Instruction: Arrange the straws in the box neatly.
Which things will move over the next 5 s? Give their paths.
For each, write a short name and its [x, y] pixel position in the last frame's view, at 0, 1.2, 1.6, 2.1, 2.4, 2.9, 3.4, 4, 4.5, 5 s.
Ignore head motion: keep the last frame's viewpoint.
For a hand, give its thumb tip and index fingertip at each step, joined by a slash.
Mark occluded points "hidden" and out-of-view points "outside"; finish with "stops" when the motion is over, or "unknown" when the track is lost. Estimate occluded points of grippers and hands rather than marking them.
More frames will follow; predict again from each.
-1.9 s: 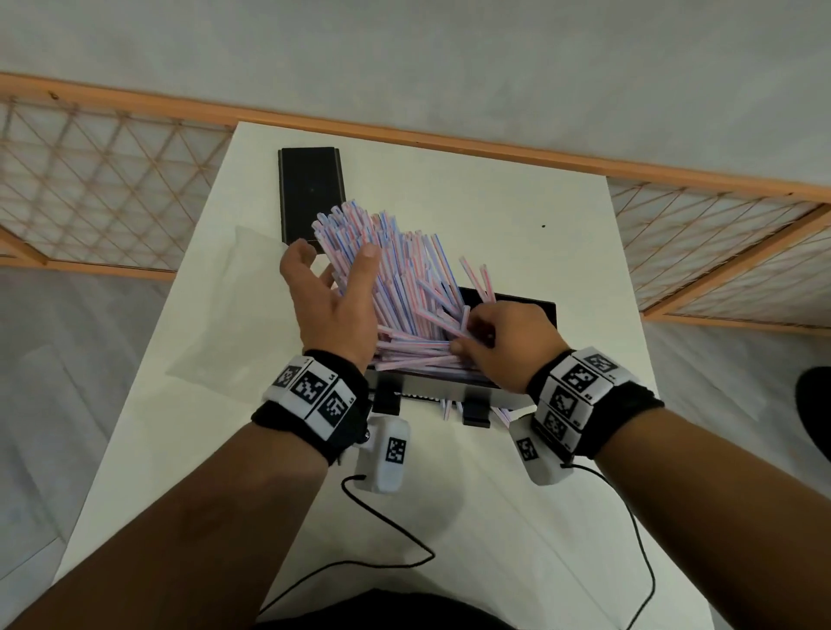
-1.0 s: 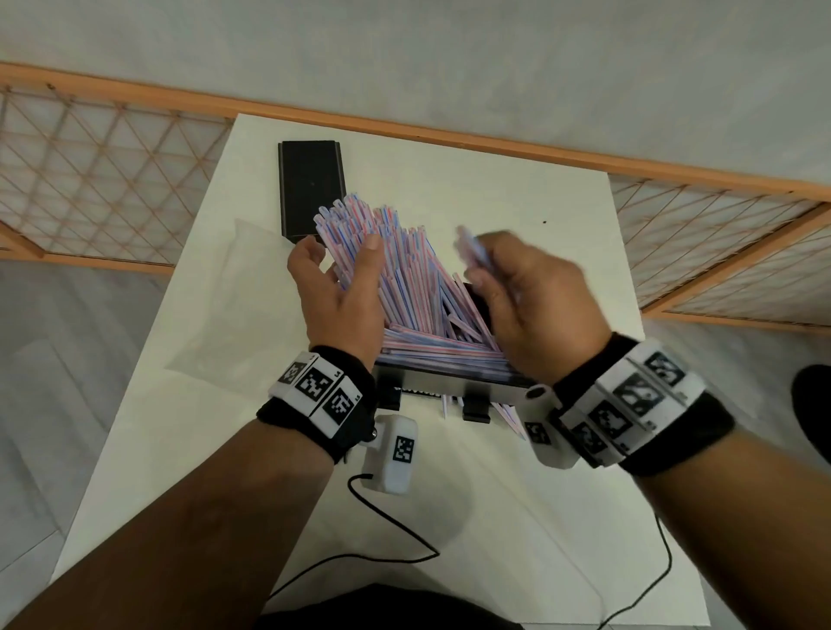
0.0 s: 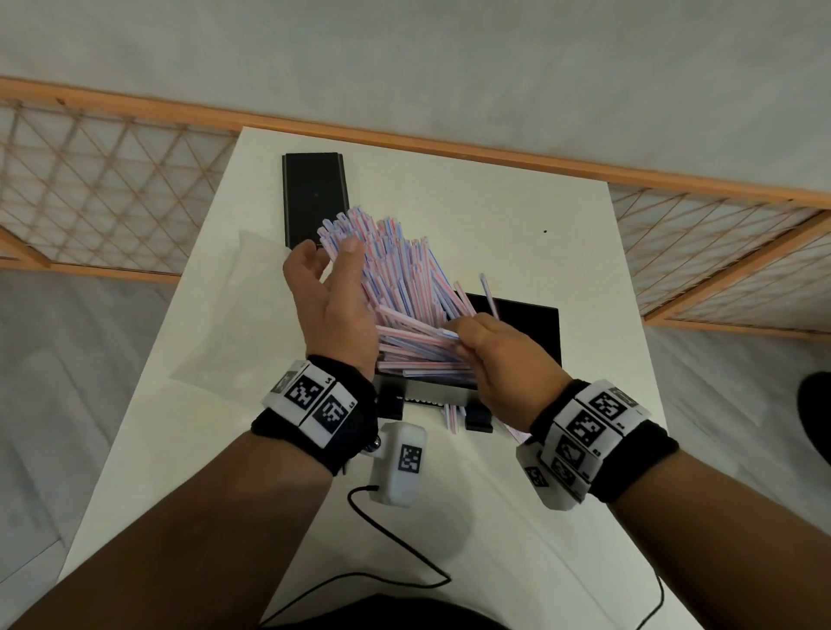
left hand: [357, 238]/[324, 241] [375, 248]/[331, 242] [359, 221]/[327, 245] [383, 268]/[338, 249] [378, 267]/[342, 250] [376, 263]/[344, 246] [381, 261]/[348, 254] [391, 250]/[333, 242] [400, 274]/[350, 253] [397, 277]/[353, 258]
right hand: [455, 345]/[440, 340] [459, 334]/[457, 328] [440, 367]/[460, 353] [477, 305]/[485, 287] [496, 266]/[491, 267] [443, 375]/[471, 367] [435, 380]/[460, 381] [455, 359]/[479, 320] [434, 425]/[471, 407] [458, 424]/[452, 387]

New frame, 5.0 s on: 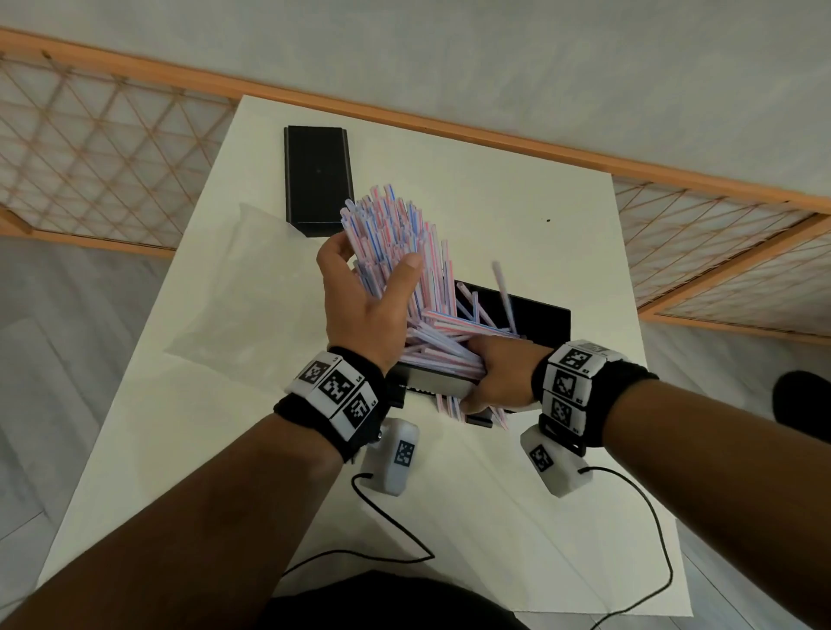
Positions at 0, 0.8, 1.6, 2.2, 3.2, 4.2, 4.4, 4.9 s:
left hand: [409, 257]/[363, 236] [390, 247]/[358, 233] [409, 258]/[365, 237] [412, 244]/[362, 233] [405, 244]/[364, 236] [419, 256]/[368, 243] [428, 256]/[367, 241] [418, 240]/[361, 222]
right hand: [459, 407]/[453, 371] [463, 390]/[502, 379] [443, 400]/[448, 362] [414, 380]/[415, 337] [455, 395]/[496, 388] [433, 399]/[434, 343] [434, 391]/[442, 354] [416, 354]/[430, 281]

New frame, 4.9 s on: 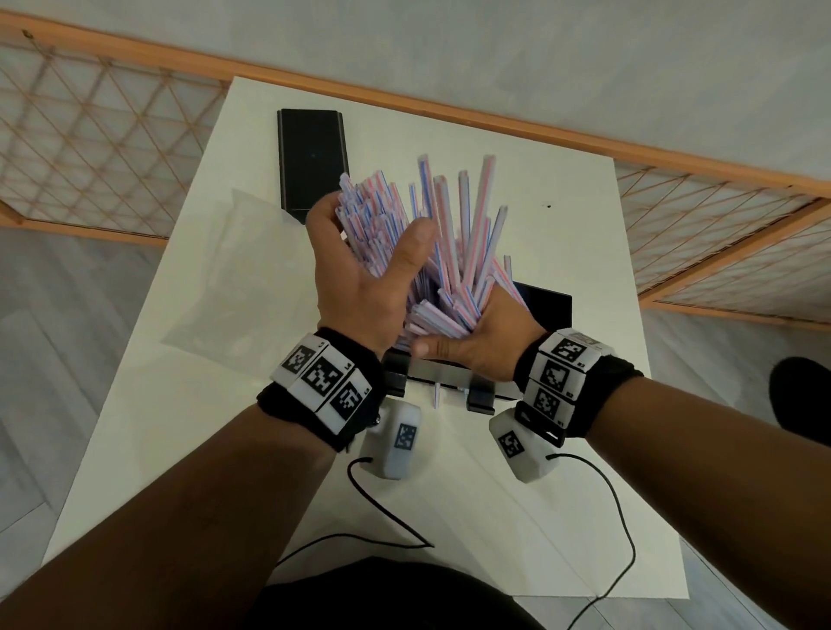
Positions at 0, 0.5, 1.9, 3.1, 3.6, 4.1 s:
bunch of pink and blue striped straws: [422, 253] [408, 266] [421, 267] [430, 270] [422, 265] [420, 275]
left hand: [416, 226]/[358, 207] [374, 189]/[355, 227] [387, 214]/[325, 189] [434, 224]/[402, 206] [399, 209]/[360, 210] [395, 230]/[361, 225]
right hand: [415, 343]/[429, 268] [415, 352]/[431, 320] [402, 371]/[423, 327] [419, 363]/[449, 340] [400, 346]/[428, 292] [476, 326]/[504, 312]

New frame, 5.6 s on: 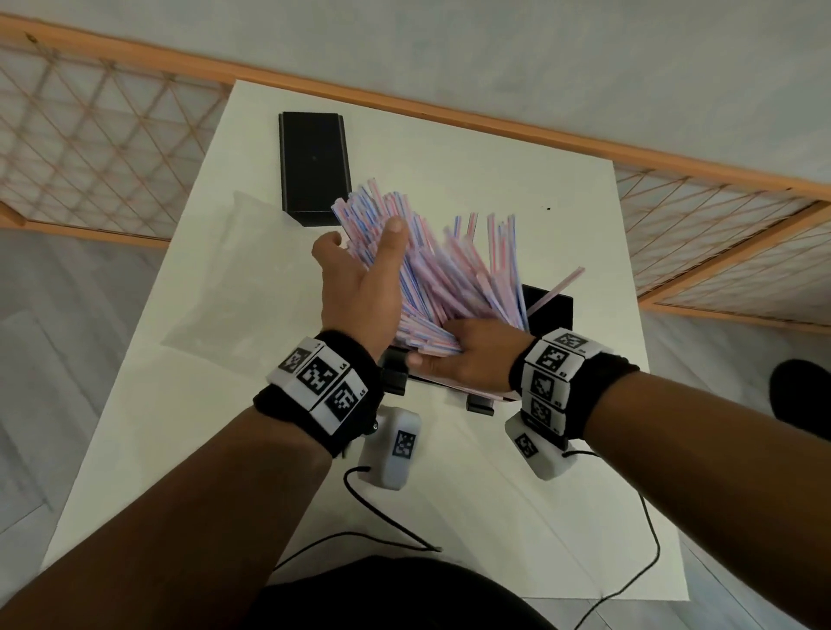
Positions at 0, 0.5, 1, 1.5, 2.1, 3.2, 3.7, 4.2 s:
bunch of pink and blue striped straws: [426, 270] [431, 272] [431, 271] [429, 270] [437, 284] stops
single pink striped straw: [556, 291] [556, 291] [556, 291] [556, 291] [556, 291] [556, 291] [574, 285] [576, 273]
left hand: [399, 211]/[347, 229] [406, 226]/[345, 229] [408, 232]/[350, 227] [426, 249]/[362, 240] [408, 259]/[361, 244] [390, 205]/[358, 217] [406, 232]/[356, 235] [408, 235]/[367, 237]
right hand: [403, 358]/[437, 359] [429, 379]/[460, 360] [422, 373]/[432, 352] [410, 368]/[454, 350] [437, 421]/[454, 414] [537, 308]/[552, 319] [534, 315]/[550, 335] [584, 237]/[584, 270]

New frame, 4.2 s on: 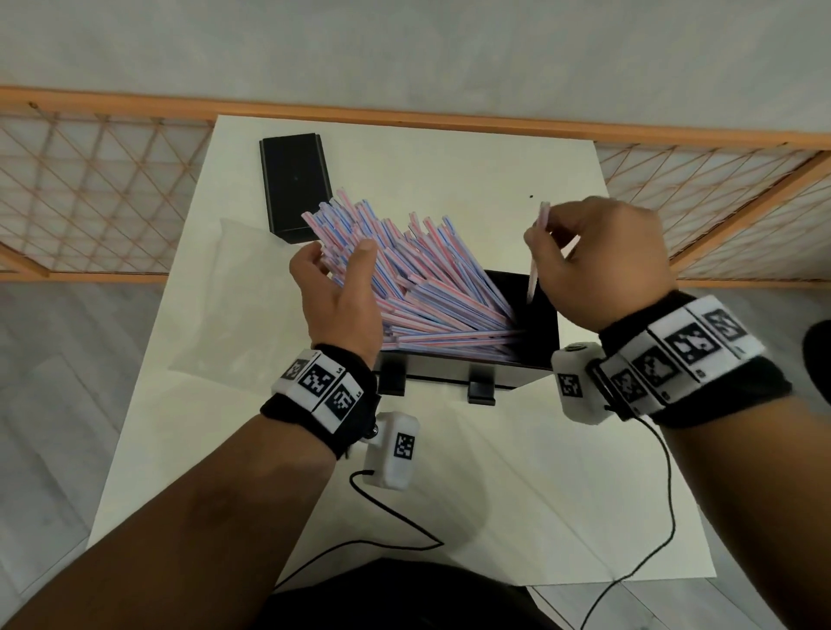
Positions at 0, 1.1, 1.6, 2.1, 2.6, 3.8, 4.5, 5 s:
left hand: [368, 237]/[337, 244] [354, 227]/[340, 241] [330, 228]/[296, 229] [348, 237]/[317, 247] [362, 250]/[335, 248] [379, 258]/[349, 252] [380, 257]/[373, 269] [369, 239]/[362, 249]
right hand: [537, 216]/[544, 249] [402, 373]/[422, 357] [391, 360]/[441, 350] [433, 384]/[453, 369] [437, 376]/[441, 360] [415, 379]/[446, 360] [412, 379]/[446, 356] [406, 371]/[425, 347]

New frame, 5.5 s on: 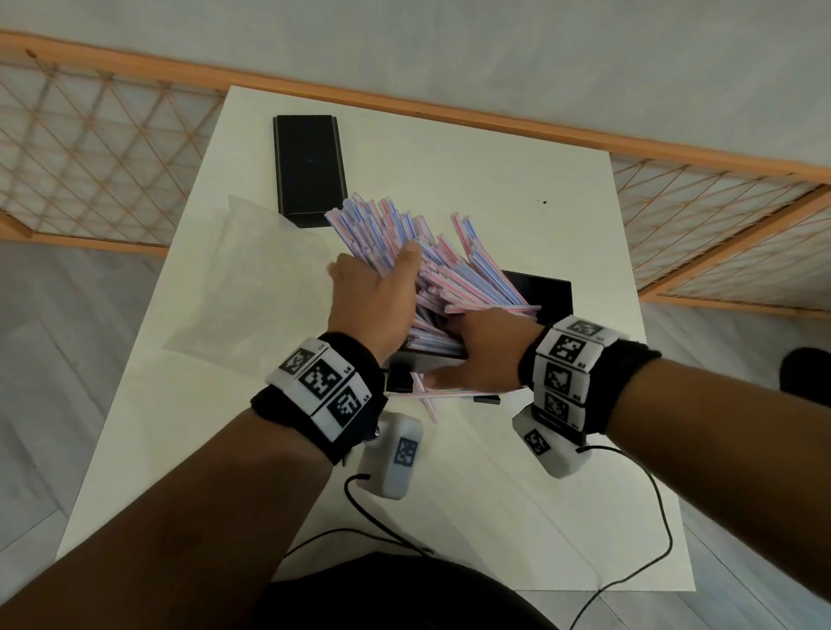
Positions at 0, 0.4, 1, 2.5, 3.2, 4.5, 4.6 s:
bunch of pink and blue striped straws: [423, 270] [421, 270] [428, 277] [421, 299] [417, 294] [402, 280] [404, 279]
left hand: [409, 233]/[367, 250] [410, 240]/[366, 267] [427, 271]/[391, 271] [343, 221]/[335, 232] [376, 230]/[357, 235] [373, 241]/[343, 244] [385, 244]/[344, 244]
right hand: [421, 374]/[448, 355] [410, 378]/[438, 345] [480, 373]/[483, 370] [453, 416]/[454, 422] [445, 364]/[472, 361] [424, 402]/[415, 352] [419, 398]/[410, 346]

